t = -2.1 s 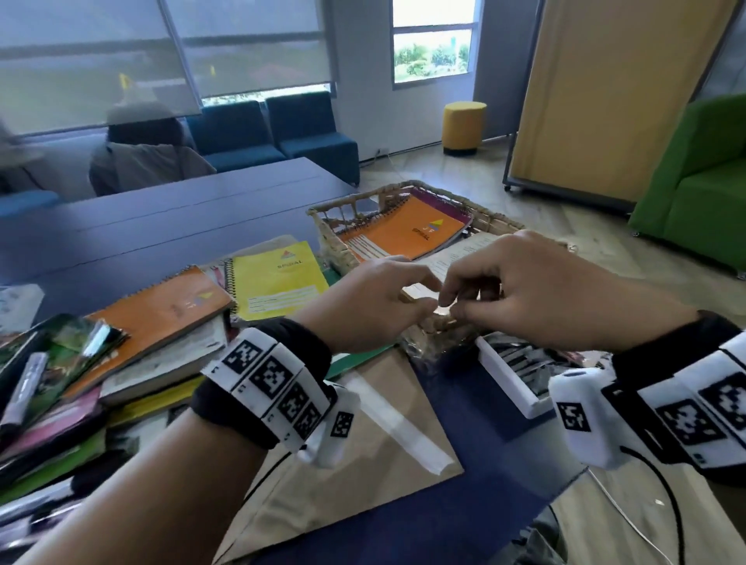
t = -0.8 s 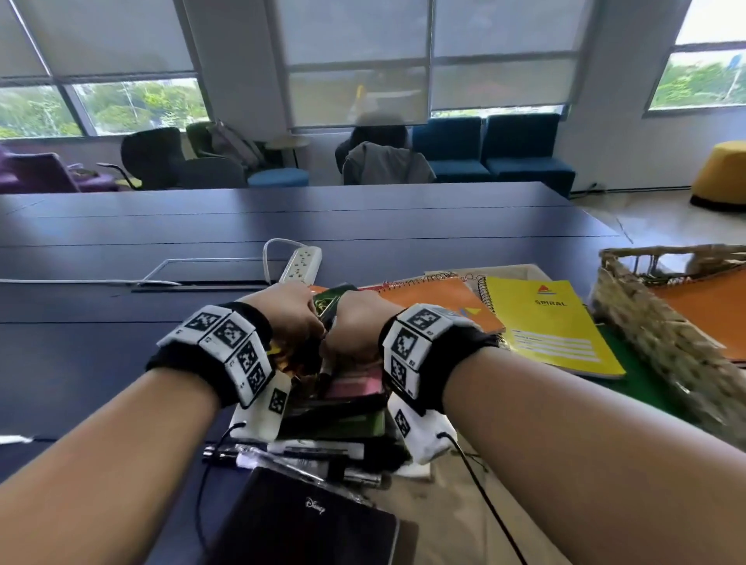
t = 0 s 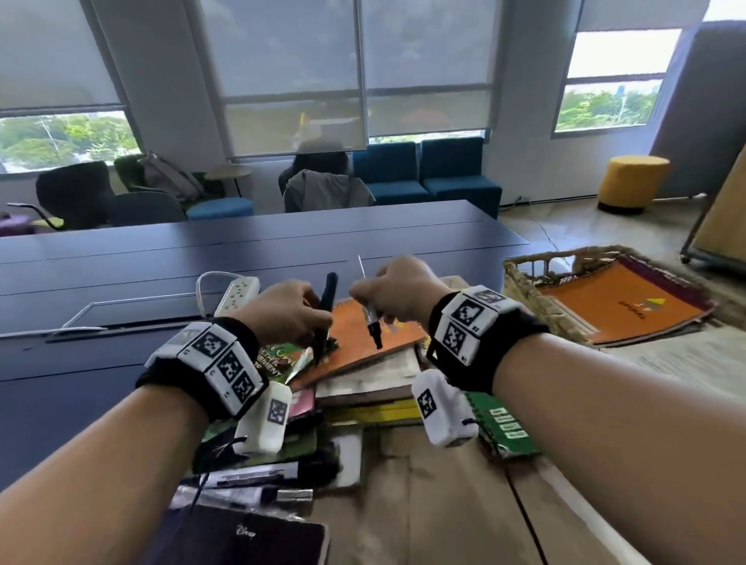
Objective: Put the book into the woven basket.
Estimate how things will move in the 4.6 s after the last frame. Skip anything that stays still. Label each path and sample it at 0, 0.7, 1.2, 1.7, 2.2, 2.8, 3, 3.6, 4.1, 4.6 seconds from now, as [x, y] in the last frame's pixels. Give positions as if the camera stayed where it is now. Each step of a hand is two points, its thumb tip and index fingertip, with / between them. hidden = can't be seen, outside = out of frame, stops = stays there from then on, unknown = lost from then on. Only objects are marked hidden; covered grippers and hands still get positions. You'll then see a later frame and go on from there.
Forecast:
black marker: [324, 315] [573, 285] [594, 288] [584, 344] [591, 352] hidden hidden hidden hidden hidden
white marker with black cap: [369, 312] [642, 295] [633, 388] [638, 396] [638, 396] hidden hidden hidden hidden hidden
black marker: [286, 426] [286, 426] [286, 426] [286, 426] [286, 426] [286, 426] [286, 426] [286, 426] [270, 443] [305, 400]
white marker with black cap: [268, 474] [268, 474] [268, 474] [268, 474] [268, 474] [268, 474] [268, 474] [268, 474] [275, 474] [325, 453]
left hand: [330, 324]/[321, 314] [568, 286]/[552, 249] [583, 278]/[561, 254] [574, 321]/[540, 301] [573, 333]/[536, 310] [579, 308]/[562, 297] [530, 293]/[520, 291] [302, 379]/[287, 379] [279, 452]/[274, 430] [326, 395]/[314, 386]
right hand: [352, 289]/[371, 301] [640, 292]/[627, 260] [637, 359]/[613, 329] [642, 376]/[629, 363] [643, 376]/[629, 368] [621, 335]/[603, 332] [559, 318]/[560, 323] [317, 423]/[321, 418] [330, 466]/[340, 446] [378, 427]/[385, 415]

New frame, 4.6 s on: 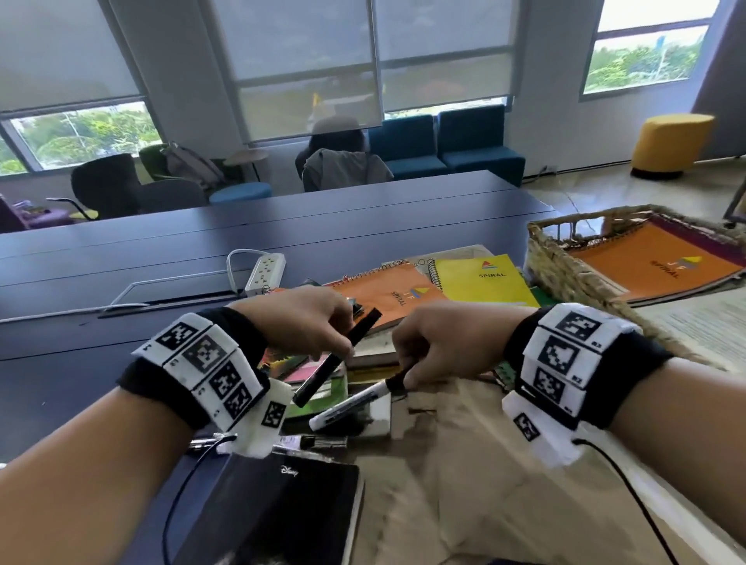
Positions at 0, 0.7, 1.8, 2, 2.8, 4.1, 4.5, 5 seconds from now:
black marker: [336, 356] [492, 264] [609, 251] [611, 293] [622, 301] stops
white marker with black cap: [357, 402] [544, 323] [677, 295] [662, 317] [668, 351] [651, 329] stops
orange spiral notebook: [382, 296] [382, 296] [382, 296] [382, 296] [382, 296] [382, 296] [382, 296] [408, 303]
left hand: [355, 354]/[343, 345] [480, 247]/[478, 220] [597, 237]/[581, 212] [594, 260]/[560, 244] [583, 273]/[582, 270] [544, 235]/[534, 215] [462, 277]/[451, 266] [419, 285]/[418, 285]
right hand: [405, 381]/[411, 371] [531, 253]/[538, 269] [645, 263]/[640, 243] [628, 293]/[617, 275] [646, 337]/[612, 288] [616, 261]/[606, 243] [500, 299]/[496, 283] [441, 306]/[453, 314]

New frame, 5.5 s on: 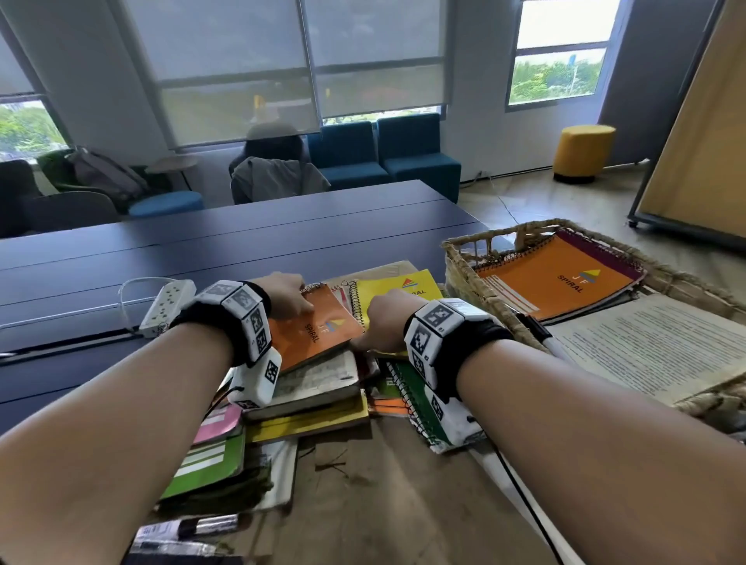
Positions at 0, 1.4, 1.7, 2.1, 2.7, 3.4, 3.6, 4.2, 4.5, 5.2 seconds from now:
orange spiral notebook: [305, 327] [324, 261] [387, 277] [417, 252] [511, 169] [493, 179] [495, 190] [566, 176] [588, 199] [584, 209]
yellow spiral notebook: [396, 301] [432, 252] [415, 236] [411, 167] [557, 186] [548, 275] [549, 277] [607, 278] stops
left hand: [312, 307]/[298, 294] [290, 194]/[318, 211] [390, 127]/[391, 202] [383, 122]/[398, 121] [477, 117]/[492, 105] [425, 157]/[448, 118] [426, 167]/[452, 128] [469, 137]/[500, 107] [493, 131]/[531, 83] [463, 188]/[467, 177]
right hand: [350, 341]/[383, 338] [470, 199]/[468, 201] [412, 166]/[415, 178] [457, 105]/[468, 80] [646, 160]/[630, 167] [615, 264]/[608, 260] [621, 273]/[614, 270] [587, 172]/[583, 138] [595, 178]/[603, 157] [612, 151]/[616, 124]

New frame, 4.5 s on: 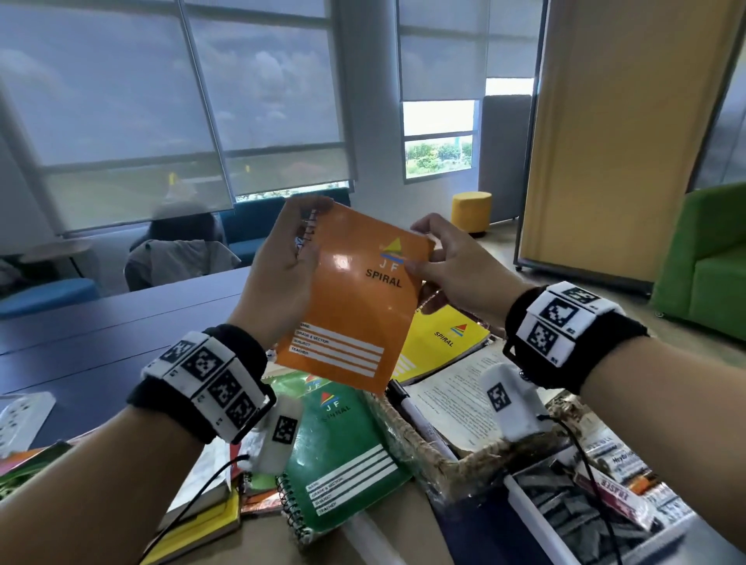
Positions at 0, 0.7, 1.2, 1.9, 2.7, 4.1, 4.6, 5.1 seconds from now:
orange spiral notebook: [354, 296] [348, 305] [430, 271] [439, 321] [443, 304] [407, 341] stops
left hand: [314, 234]/[330, 200] [299, 280]/[307, 268] [369, 305]/[373, 278] [377, 346]/[385, 324] [367, 352]/[391, 327] [379, 347]/[395, 347] [377, 350]/[392, 351] [380, 356]/[381, 367]
right hand: [407, 262]/[411, 245] [405, 244]/[405, 224] [485, 249]/[475, 229] [490, 320]/[476, 286] [495, 299]/[473, 265] [423, 371]/[391, 343] [431, 370]/[392, 344] [423, 360]/[399, 343]

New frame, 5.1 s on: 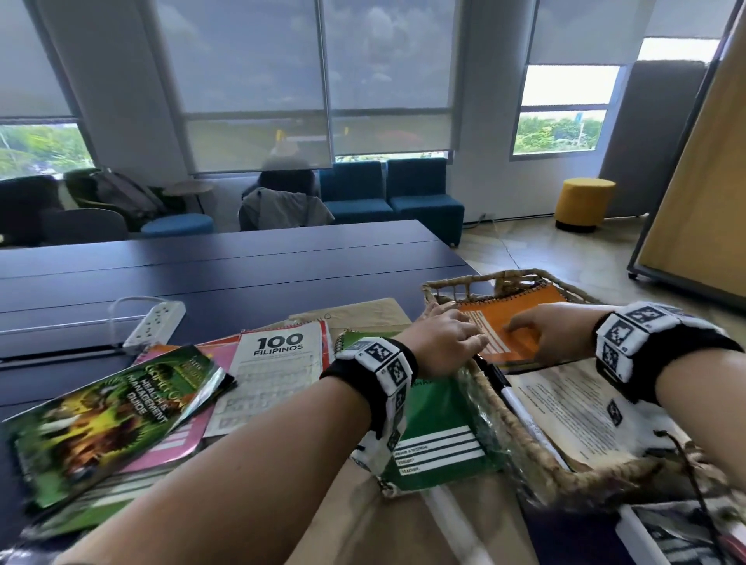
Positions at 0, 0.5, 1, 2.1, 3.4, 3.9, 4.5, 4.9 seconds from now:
clear plastic pen: hidden hidden outside outside outside outside outside [107, 556]
small silver and black battery: hidden [158, 551] [158, 551] [151, 551] [271, 488] stops
left hand: [485, 336]/[480, 348] [364, 294]/[381, 289] [182, 374]/[182, 350] [191, 359]/[181, 359] outside/[144, 555] outside/[149, 557] outside/[143, 562] [156, 546]/[155, 541]
right hand: [528, 352]/[501, 327] [399, 271]/[387, 265] [241, 427]/[255, 361] [145, 557]/[163, 534] [279, 492]/[272, 480] stops

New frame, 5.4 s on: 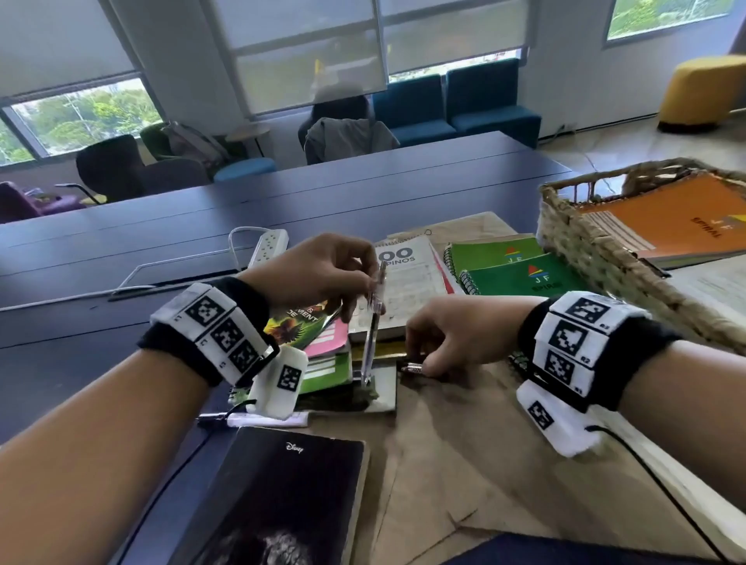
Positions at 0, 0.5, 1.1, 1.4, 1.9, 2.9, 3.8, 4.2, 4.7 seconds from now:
clear plastic pen: [373, 326] [468, 245] [598, 221] [623, 218] [638, 273] hidden hidden hidden hidden
small silver and black battery: [415, 368] [509, 268] [720, 237] [706, 266] [709, 264] [709, 266] [704, 252] [711, 259] outside
left hand: [372, 291]/[368, 289] [443, 205]/[450, 205] [587, 172]/[594, 174] [620, 183]/[620, 154] [661, 239]/[638, 227] [686, 280]/[684, 274] [678, 266]/[671, 275] [677, 267]/[678, 278] [694, 277]/[699, 291]
right hand: [421, 369]/[412, 362] [508, 266]/[505, 259] [733, 239]/[709, 223] [720, 266]/[697, 248] [722, 264]/[703, 246] [743, 262]/[731, 241] [743, 253]/[726, 225] outside/[735, 233] outside

